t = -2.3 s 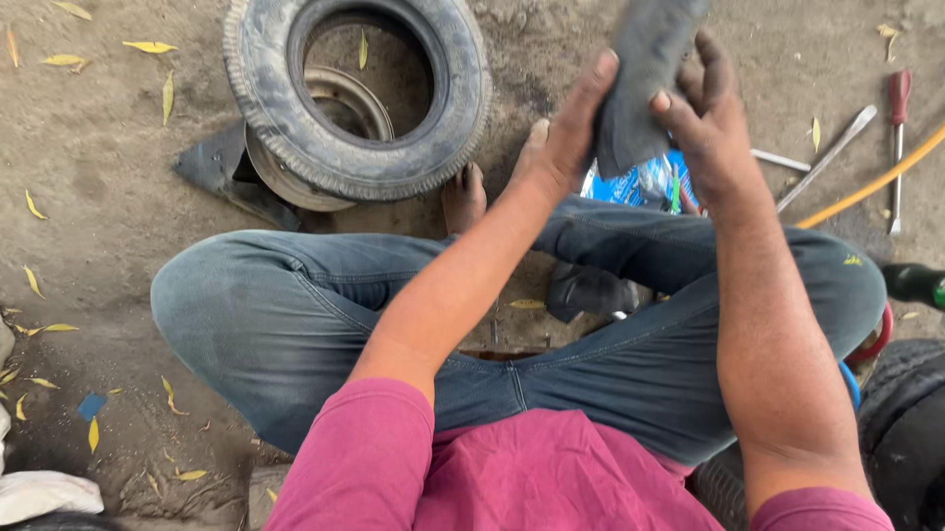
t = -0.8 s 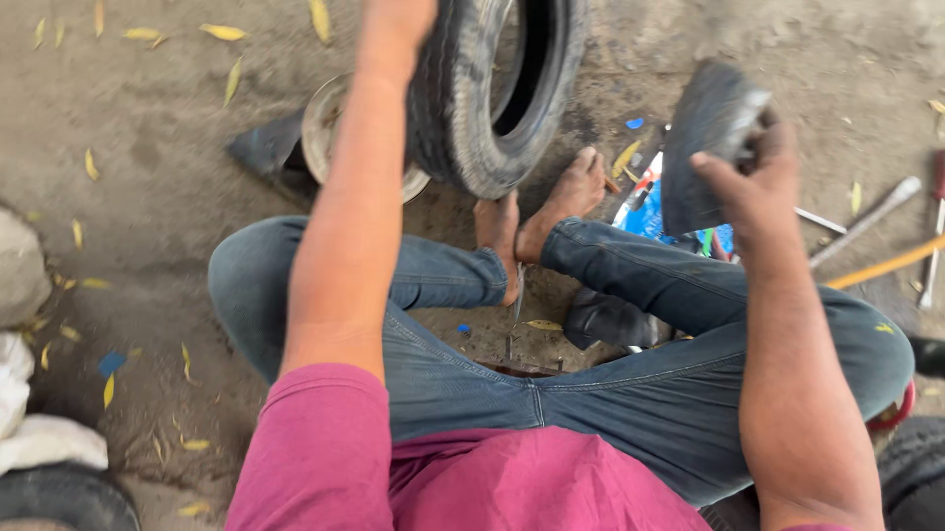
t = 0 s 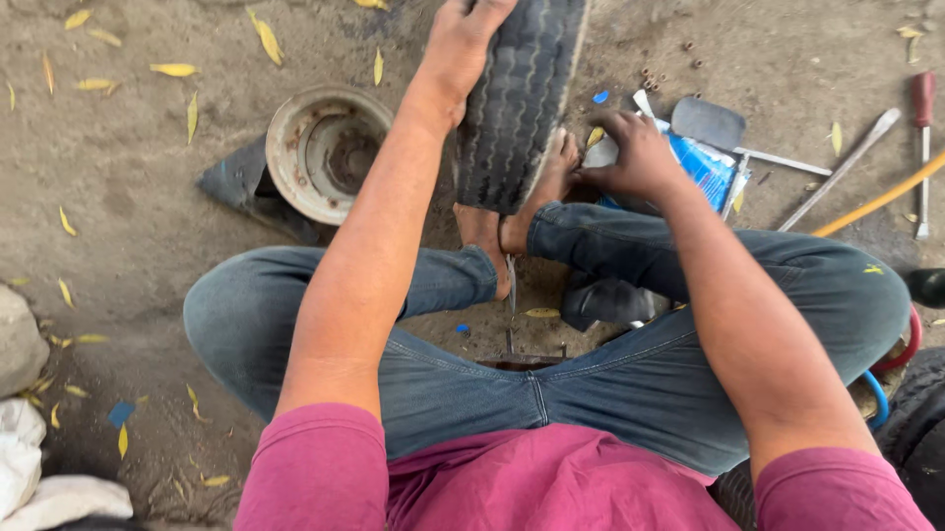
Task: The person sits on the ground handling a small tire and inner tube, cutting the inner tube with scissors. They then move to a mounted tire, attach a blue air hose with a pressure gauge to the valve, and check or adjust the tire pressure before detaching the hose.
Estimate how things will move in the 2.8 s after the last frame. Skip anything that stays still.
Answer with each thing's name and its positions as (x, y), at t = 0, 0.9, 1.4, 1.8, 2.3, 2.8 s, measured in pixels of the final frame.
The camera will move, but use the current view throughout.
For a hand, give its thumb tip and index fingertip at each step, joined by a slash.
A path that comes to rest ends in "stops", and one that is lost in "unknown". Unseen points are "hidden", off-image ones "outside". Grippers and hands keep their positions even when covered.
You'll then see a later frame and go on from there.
small worn tire: (517, 96) (533, 108) (588, 38) (579, 57) (581, 44) (589, 92)
curved black rubber piece: (613, 170) (657, 172) stops
left hand: (498, 2)/outside (514, 16)/(519, 13) outside outside outside (582, 12)/outside
right hand: (580, 182)/(595, 118) (532, 210)/(540, 127) (596, 94)/(599, 48) (556, 169)/(571, 91) (593, 102)/(601, 38) (588, 150)/(588, 87)

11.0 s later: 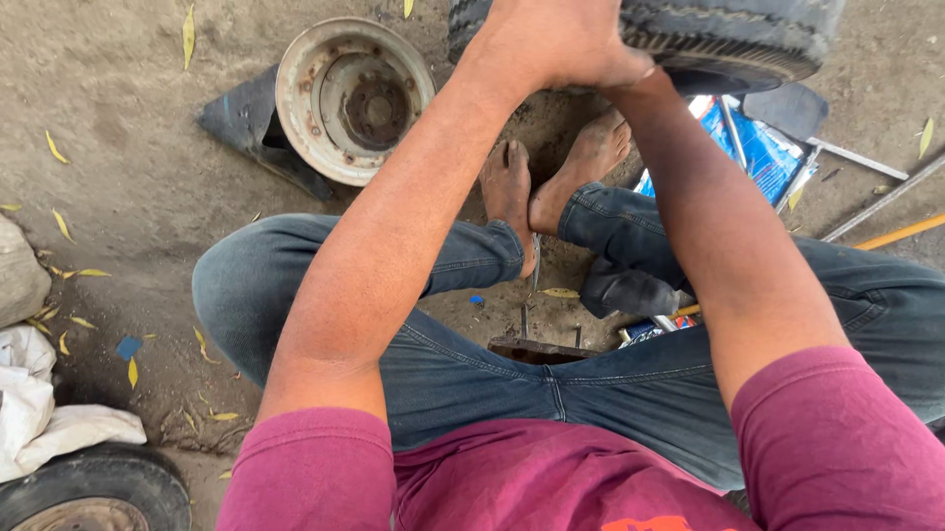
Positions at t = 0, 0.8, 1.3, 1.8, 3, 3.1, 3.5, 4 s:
small worn tire: hidden (661, 33) outside (668, 18) outside outside (636, 1) (598, 65)

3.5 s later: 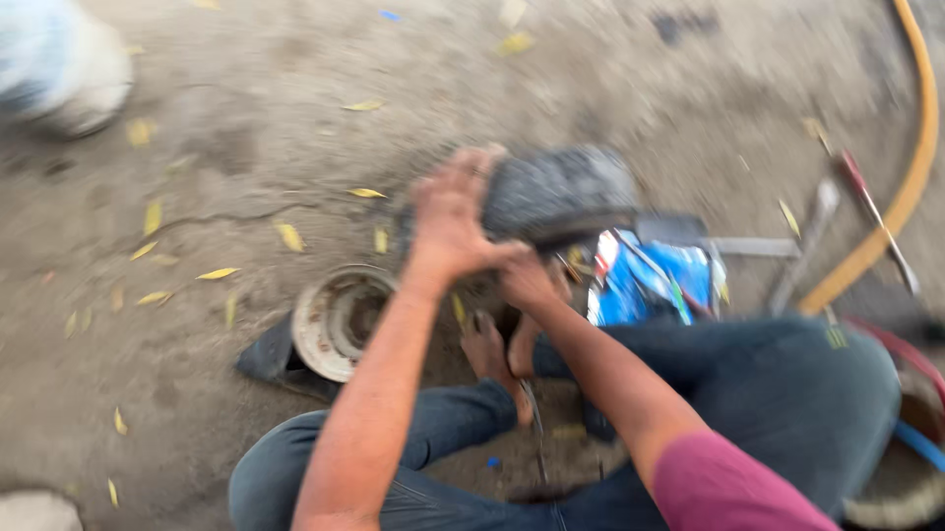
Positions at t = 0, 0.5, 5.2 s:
small worn tire: (524, 204) (512, 245) (470, 289)
left hand: (522, 252)/(492, 146) (484, 269)/(447, 174) (430, 305)/(413, 284)
right hand: (494, 268)/(486, 252) (536, 345)/(545, 261) outside

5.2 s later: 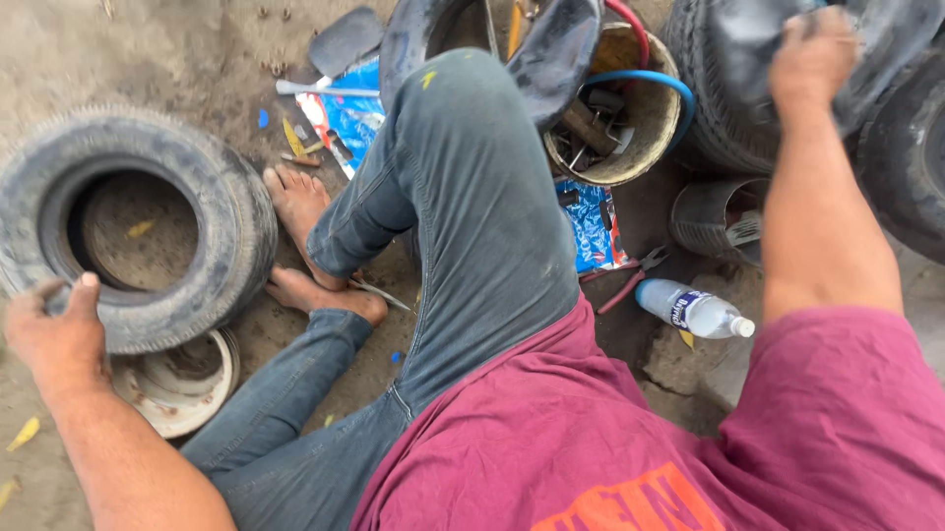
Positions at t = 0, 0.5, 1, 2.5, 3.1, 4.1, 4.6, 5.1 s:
small worn tire: (133, 229) (92, 261) (43, 298) stops
flat gray inner tube: (820, 52) hidden hidden (173, 247) (137, 194) (187, 279) (224, 280) (249, 246)

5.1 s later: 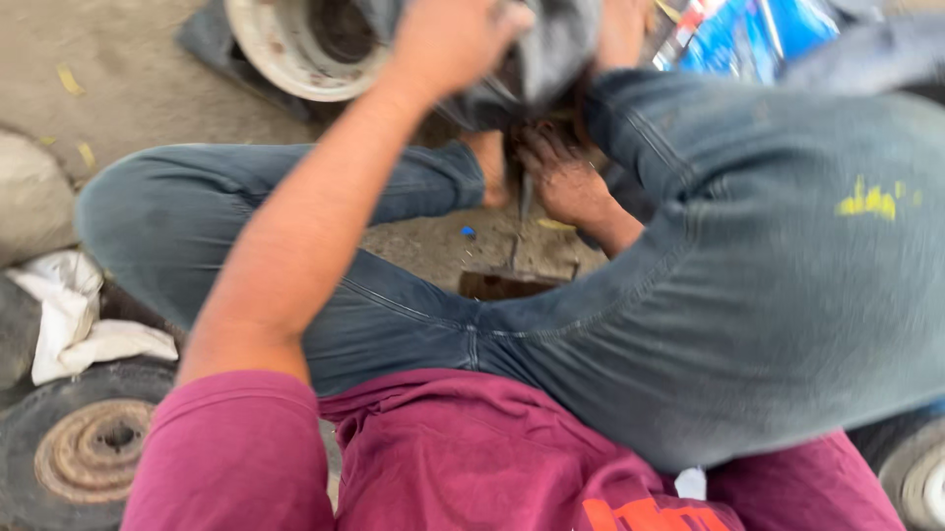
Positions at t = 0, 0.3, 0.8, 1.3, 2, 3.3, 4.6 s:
flat gray inner tube: (517, 52) outside outside outside outside outside outside
orange-handled scissors: (524, 189) (536, 192) hidden hidden (881, 192) outside outside
left hand: (534, 23)/(509, 6) (593, 12)/outside outside (555, 4)/outside outside outside outside
right hand: (533, 182)/(520, 147) (548, 168)/(542, 144) (579, 167)/(596, 165) (560, 66)/(573, 59) (848, 101)/(838, 41) outside outside/(522, 14)

